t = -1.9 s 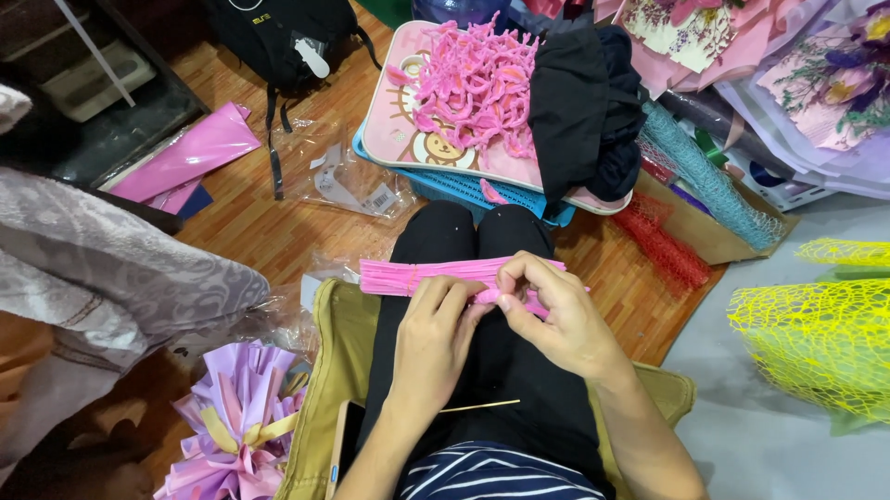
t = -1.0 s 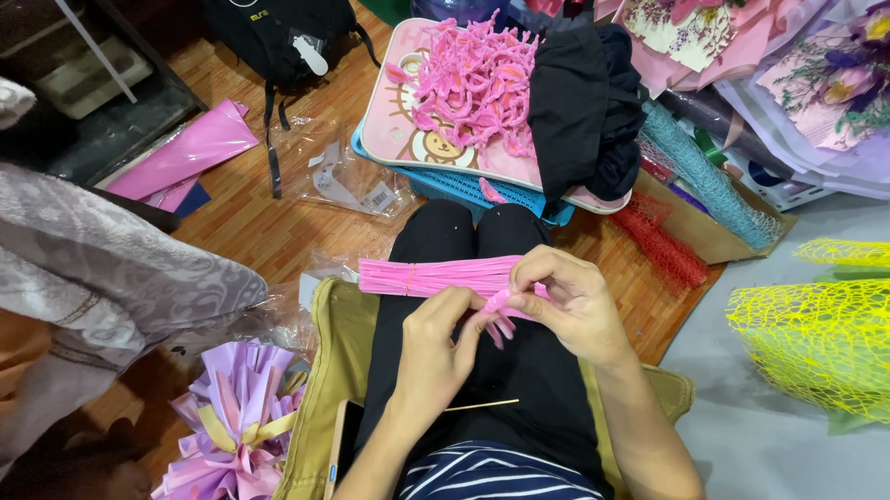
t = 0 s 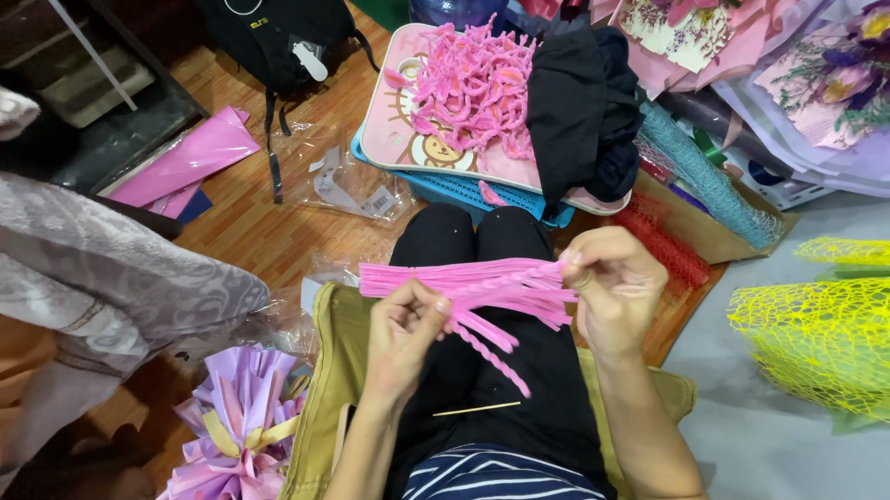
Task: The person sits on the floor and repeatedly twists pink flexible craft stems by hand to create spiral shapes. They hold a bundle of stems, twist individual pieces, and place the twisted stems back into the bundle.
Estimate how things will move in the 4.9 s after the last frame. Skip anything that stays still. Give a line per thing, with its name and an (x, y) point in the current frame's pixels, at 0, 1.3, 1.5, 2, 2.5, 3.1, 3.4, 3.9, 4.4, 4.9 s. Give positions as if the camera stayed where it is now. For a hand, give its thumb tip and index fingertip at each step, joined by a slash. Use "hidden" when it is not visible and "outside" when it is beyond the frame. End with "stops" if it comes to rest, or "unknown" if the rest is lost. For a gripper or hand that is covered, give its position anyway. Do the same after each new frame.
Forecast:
twisted pink pipe-cleaner petal: (476, 311) (468, 292) (460, 292) (468, 287) (468, 295) (466, 296) (472, 296) (463, 293) (459, 293) (478, 301)
left hand: (449, 302)/(441, 317) (472, 306)/(466, 308) (464, 296)/(461, 297) (480, 302)/(475, 302) (480, 311)/(474, 315) (487, 312)/(479, 306) (486, 316)/(485, 309) (476, 311)/(472, 310) (469, 304)/(464, 312) (482, 318)/(483, 320)
right hand: (564, 258)/(572, 264) (479, 280)/(448, 280) (470, 290)/(439, 282) (480, 283)/(492, 273) (492, 285)/(506, 276) (493, 294)/(501, 280) (502, 297)/(498, 293) (505, 287)/(500, 282) (500, 300)/(505, 289) (489, 331)/(459, 309)

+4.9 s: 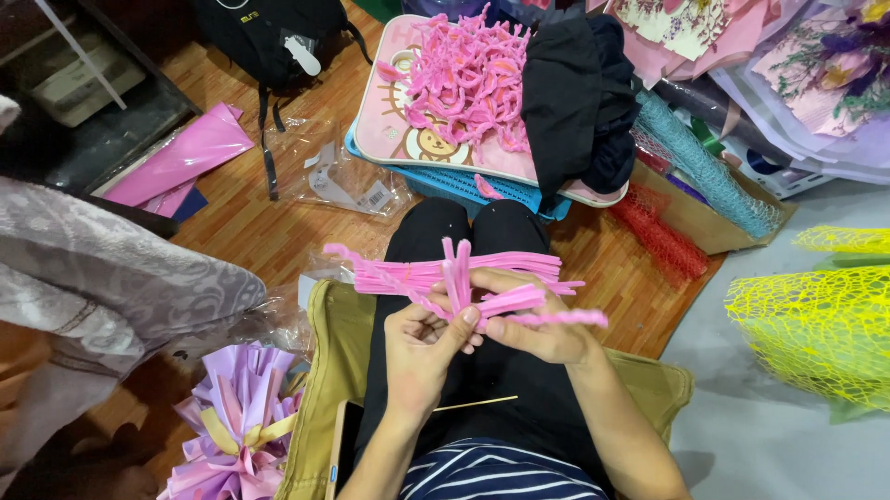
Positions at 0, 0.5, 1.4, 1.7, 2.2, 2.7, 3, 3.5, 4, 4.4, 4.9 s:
twisted pink pipe-cleaner petal: (470, 296) (485, 295) (507, 298) (507, 301) (510, 299) (515, 304) (510, 304) (515, 299) (518, 293) (514, 287) (514, 286)
left hand: (475, 312)/(476, 315) (491, 320)/(490, 327) (492, 311)/(496, 325) (504, 333)/(498, 355) (508, 320)/(494, 347) (501, 311)/(492, 353) (500, 317)/(498, 341) (508, 336)/(482, 317) (491, 305)/(487, 312) (492, 305)/(499, 306) (486, 299)/(494, 299)
right hand: (481, 326)/(451, 304) (499, 294)/(451, 245) (492, 297)/(440, 265) (485, 303)/(435, 283) (487, 276)/(459, 327) (505, 276)/(434, 274) (529, 265)/(459, 286) (540, 254)/(474, 287) (543, 248)/(470, 274) (531, 237)/(460, 254) (516, 260)/(483, 299)

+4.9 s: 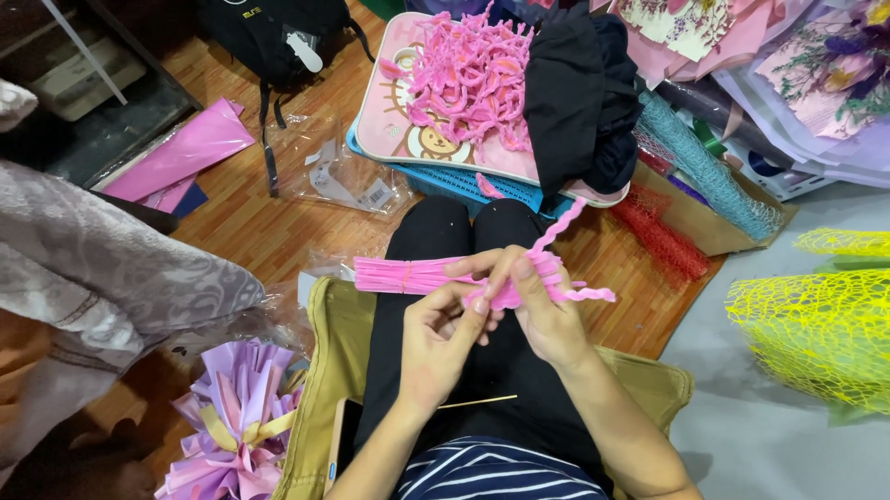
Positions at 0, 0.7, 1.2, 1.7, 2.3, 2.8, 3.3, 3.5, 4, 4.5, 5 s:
twisted pink pipe-cleaner petal: (517, 285) (521, 296) (520, 290) (507, 295) (488, 294) (482, 297) (485, 304) (488, 304) (482, 308) (474, 302) (473, 293)
left hand: (489, 298)/(497, 298) (513, 331)/(500, 312) (492, 302)/(498, 313) (499, 287)/(498, 282) (481, 282)/(483, 281) (478, 285)/(484, 304) (485, 294)/(492, 295) (498, 298)/(497, 287) (492, 299)/(494, 294) (479, 288)/(482, 287) (477, 282)/(484, 303)
right hand: (519, 259)/(486, 298) (538, 264)/(459, 267) (536, 254)/(451, 257) (528, 272)/(458, 278) (516, 276)/(506, 277) (493, 311)/(509, 280) (530, 288)/(522, 282) (531, 288)/(525, 278) (524, 294)/(522, 287) (502, 308)/(506, 290) (493, 313)/(503, 278)

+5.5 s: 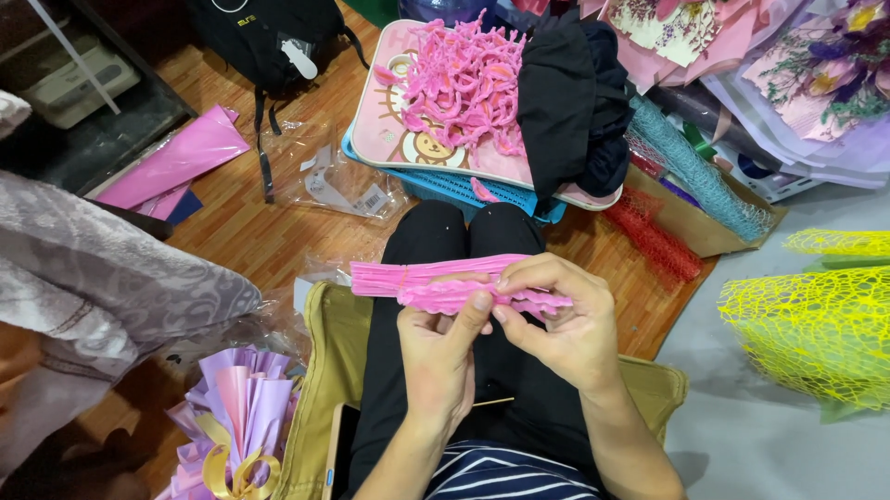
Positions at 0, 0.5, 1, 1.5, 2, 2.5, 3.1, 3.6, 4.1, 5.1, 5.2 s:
twisted pink pipe-cleaner petal: (470, 296) (448, 290) (429, 279) (450, 300) (428, 276) (443, 284) (428, 273) (428, 282) (425, 294) (488, 288) (491, 287)
left hand: (487, 294)/(490, 302) (453, 277)/(461, 295) (429, 266)/(425, 257) (476, 295)/(469, 293) (453, 258)/(446, 270) (450, 276)/(450, 285) (438, 256)/(430, 268) (447, 259)/(432, 278) (462, 278)/(449, 293) (466, 280)/(476, 295) (468, 279)/(480, 294)
right hand: (489, 305)/(502, 293) (502, 297)/(520, 274) (470, 314)/(474, 310) (468, 256)/(467, 263) (453, 274)/(451, 279) (456, 265)/(460, 273) (443, 279)/(443, 269) (443, 277)/(443, 273) (452, 286)/(473, 272) (461, 279)/(452, 265) (467, 274)/(458, 263)

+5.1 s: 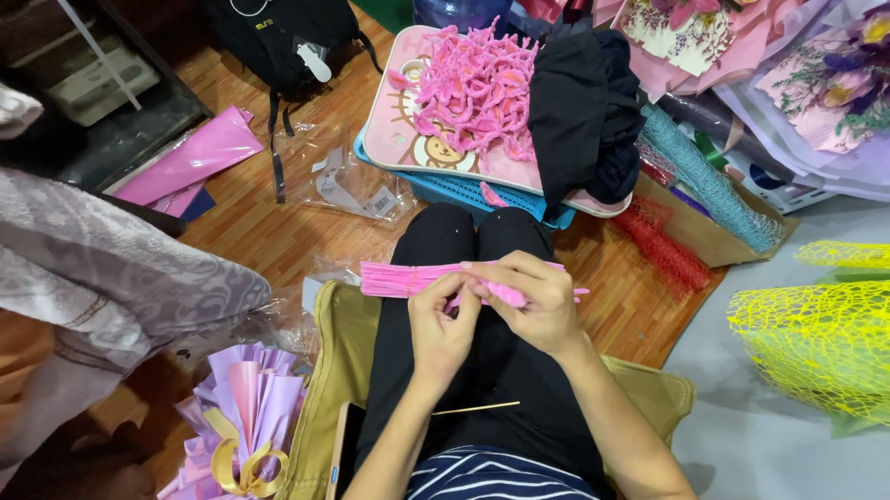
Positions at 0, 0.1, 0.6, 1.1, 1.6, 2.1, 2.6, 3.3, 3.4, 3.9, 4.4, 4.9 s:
twisted pink pipe-cleaner petal: (498, 290) (501, 289) (500, 268) (486, 258) (489, 262) (478, 279) (493, 265) hidden hidden hidden hidden hidden
left hand: (476, 282)/(486, 297) (478, 281)/(490, 296) (486, 281)/(492, 286) (471, 271)/(477, 280) (470, 276)/(478, 289) (465, 276)/(470, 288) (478, 265)/(482, 282) (390, 289)/(380, 262) (383, 291)/(371, 267) (482, 349)/(488, 338) (481, 353)/(477, 312) (476, 333)/(473, 307)
right hand: (472, 281)/(464, 267) (478, 275)/(469, 265) (494, 245)/(483, 249) (485, 237)/(468, 229) (494, 260)/(484, 280) (473, 269)/(457, 260) (480, 253)/(466, 250) (457, 265)/(454, 261) (456, 292)/(457, 281) (463, 291)/(468, 288) (467, 289)/(467, 280) (468, 280)/(465, 274)

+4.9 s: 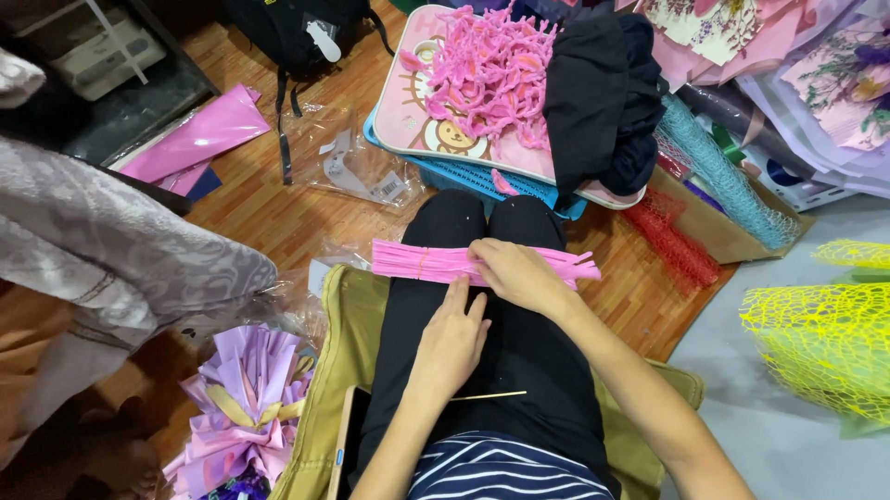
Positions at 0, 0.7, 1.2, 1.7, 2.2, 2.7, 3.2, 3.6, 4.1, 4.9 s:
pair of pink pipe cleaners: hidden hidden hidden hidden (558, 285) (477, 301) (445, 290) (392, 252) (375, 254) (479, 332)
left hand: (485, 322)/(482, 296) (472, 319)/(472, 292) (469, 312)/(468, 286) (471, 316)/(468, 291) (467, 286)/(471, 261) (438, 248)/(470, 247) (382, 212)/(400, 226) (289, 188)/(315, 201) (280, 183)/(306, 201) (461, 248)/(481, 271)
right hand: (478, 268)/(475, 263) (476, 274)/(477, 266) (480, 271)/(478, 266) (480, 267)/(473, 265) (559, 292)/(548, 288) (497, 323)/(487, 321) (498, 333)/(474, 329) (505, 328)/(501, 312) (497, 324)/(486, 315) (491, 299)/(492, 296)

